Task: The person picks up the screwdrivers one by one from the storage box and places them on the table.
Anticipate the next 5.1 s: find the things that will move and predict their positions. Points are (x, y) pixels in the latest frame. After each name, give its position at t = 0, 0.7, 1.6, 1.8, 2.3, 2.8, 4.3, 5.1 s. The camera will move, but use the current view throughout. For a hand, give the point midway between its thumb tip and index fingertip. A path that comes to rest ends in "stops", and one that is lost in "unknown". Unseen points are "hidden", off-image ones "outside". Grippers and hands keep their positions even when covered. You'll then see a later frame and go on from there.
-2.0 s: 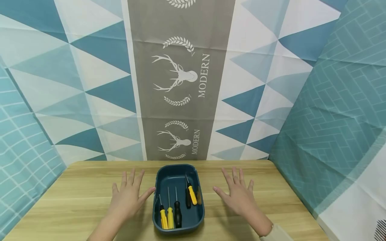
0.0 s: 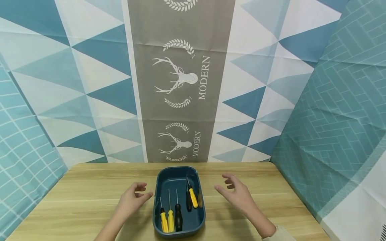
left hand: (144, 191) (149, 195) (151, 196) stops
right hand: (215, 182) (213, 185) (208, 188) (207, 190) (202, 191) (195, 193) (175, 205) (173, 207)

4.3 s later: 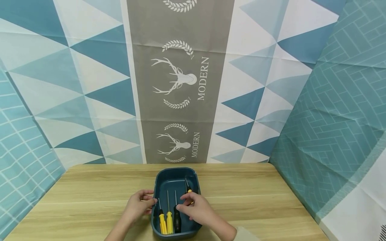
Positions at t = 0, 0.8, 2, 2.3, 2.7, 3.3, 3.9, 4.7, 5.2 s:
large black-handled screwdriver: (177, 213) (177, 213) (177, 213) (177, 211) (177, 212) (176, 212) (177, 206) (178, 200) (182, 196)
right hand: (174, 207) (172, 209) (171, 216) (171, 218) (170, 219) (172, 217) (172, 214) (173, 207) (177, 203)

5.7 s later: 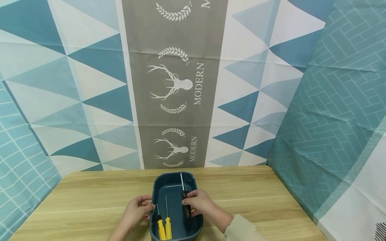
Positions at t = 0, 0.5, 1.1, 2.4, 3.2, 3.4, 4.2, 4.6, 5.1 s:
large black-handled screwdriver: (185, 196) (191, 195) (198, 193) (210, 195) (212, 197) (212, 198) (212, 201) stops
right hand: (180, 202) (186, 199) (193, 197) (206, 200) (209, 202) (209, 203) (209, 206) stops

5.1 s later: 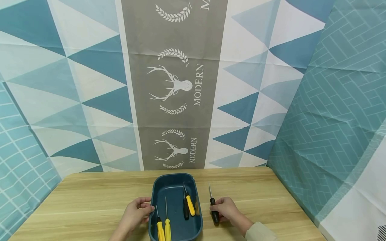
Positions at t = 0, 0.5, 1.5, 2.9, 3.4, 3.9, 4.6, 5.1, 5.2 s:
large black-handled screwdriver: (213, 204) (214, 205) (212, 205) (211, 212) stops
right hand: (210, 210) (210, 210) (209, 212) (213, 205) (211, 200) (207, 200) (199, 201) (194, 202) (193, 202)

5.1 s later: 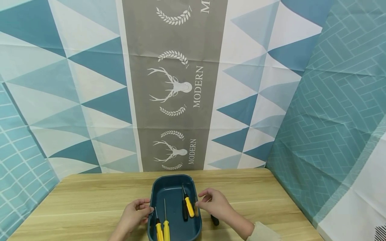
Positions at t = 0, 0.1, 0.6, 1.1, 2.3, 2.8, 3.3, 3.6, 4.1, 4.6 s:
right hand: (193, 204) (193, 203) (189, 204) (187, 205) (180, 209) (177, 211) (175, 214) (172, 216) (169, 219) (167, 221)

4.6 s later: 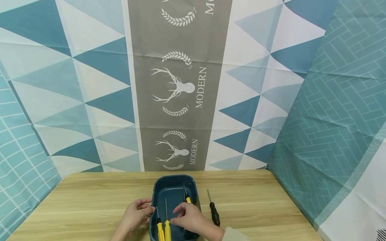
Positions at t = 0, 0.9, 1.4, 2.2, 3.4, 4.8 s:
right hand: (168, 221) (163, 225) (163, 225) (163, 229) (162, 233) (166, 229)

